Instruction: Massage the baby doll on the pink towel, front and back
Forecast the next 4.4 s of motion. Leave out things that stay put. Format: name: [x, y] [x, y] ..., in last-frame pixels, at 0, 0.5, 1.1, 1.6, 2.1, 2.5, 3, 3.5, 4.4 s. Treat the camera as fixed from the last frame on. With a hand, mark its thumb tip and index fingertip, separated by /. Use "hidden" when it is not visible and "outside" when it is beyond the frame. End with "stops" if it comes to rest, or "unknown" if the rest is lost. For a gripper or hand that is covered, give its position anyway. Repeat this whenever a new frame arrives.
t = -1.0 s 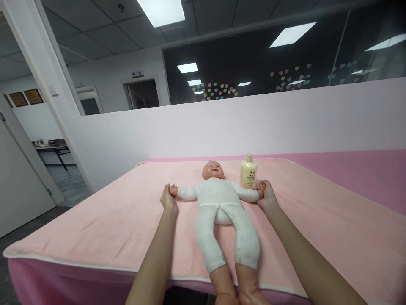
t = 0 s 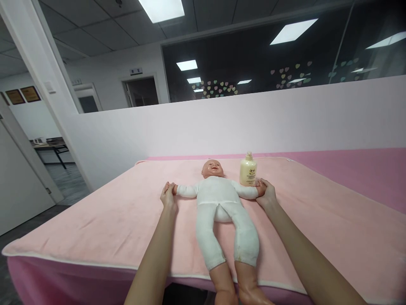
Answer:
left hand: [174, 184]/[169, 182] [168, 185]/[168, 183] [164, 187]/[168, 182] [169, 184]/[169, 183] [167, 183]/[168, 183] [166, 183]/[168, 183] [164, 187]/[169, 182] unknown
right hand: [258, 181]/[261, 183] [267, 183]/[269, 186] [267, 182]/[269, 187] [264, 180]/[265, 184] [259, 180]/[261, 182] [258, 177]/[262, 183] [267, 182]/[263, 181] [262, 184]/[265, 185] [271, 184]/[266, 183]

